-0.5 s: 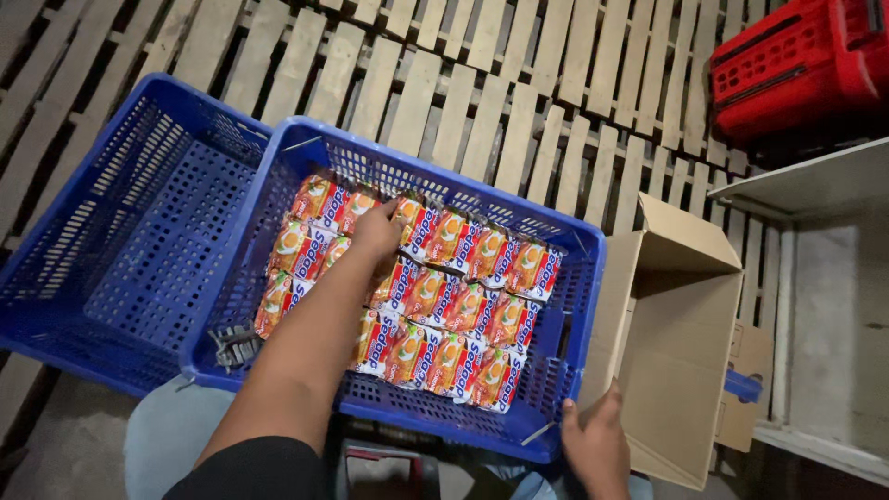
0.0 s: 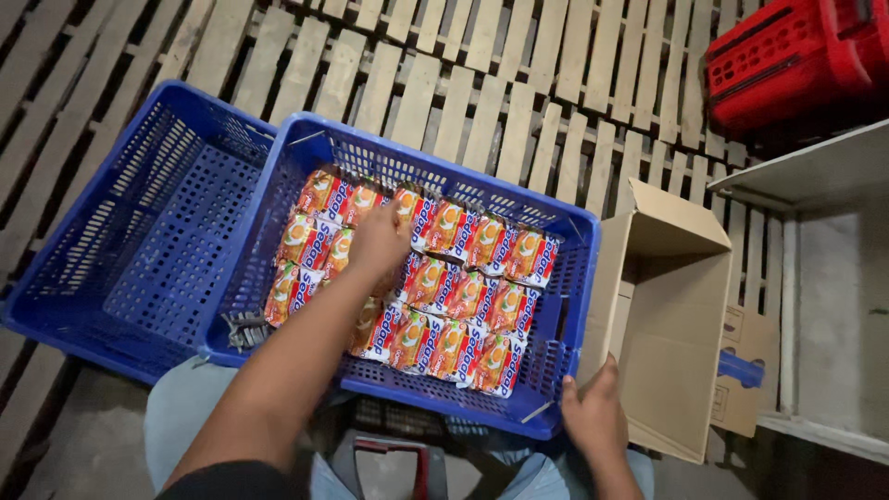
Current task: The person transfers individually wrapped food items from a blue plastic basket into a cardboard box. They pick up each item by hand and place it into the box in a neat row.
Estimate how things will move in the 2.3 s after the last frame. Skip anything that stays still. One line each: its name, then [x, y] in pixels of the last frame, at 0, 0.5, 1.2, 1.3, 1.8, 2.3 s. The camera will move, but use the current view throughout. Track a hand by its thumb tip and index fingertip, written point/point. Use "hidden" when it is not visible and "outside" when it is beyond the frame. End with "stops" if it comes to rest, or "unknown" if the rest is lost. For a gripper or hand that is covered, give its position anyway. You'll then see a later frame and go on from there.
open empty cardboard box: [664, 326] [664, 326] [646, 318] [639, 316] [643, 315] [663, 322]
left hand: [410, 222]/[399, 202] [427, 385]/[422, 371] [427, 368]/[422, 352] [455, 364]/[448, 350] [626, 364]/[610, 316] [630, 371]/[627, 317]
right hand: [568, 379]/[611, 356] [573, 384]/[610, 356] [712, 409]/[744, 402] [696, 406]/[718, 397] [706, 419]/[706, 399] [720, 426]/[714, 403]

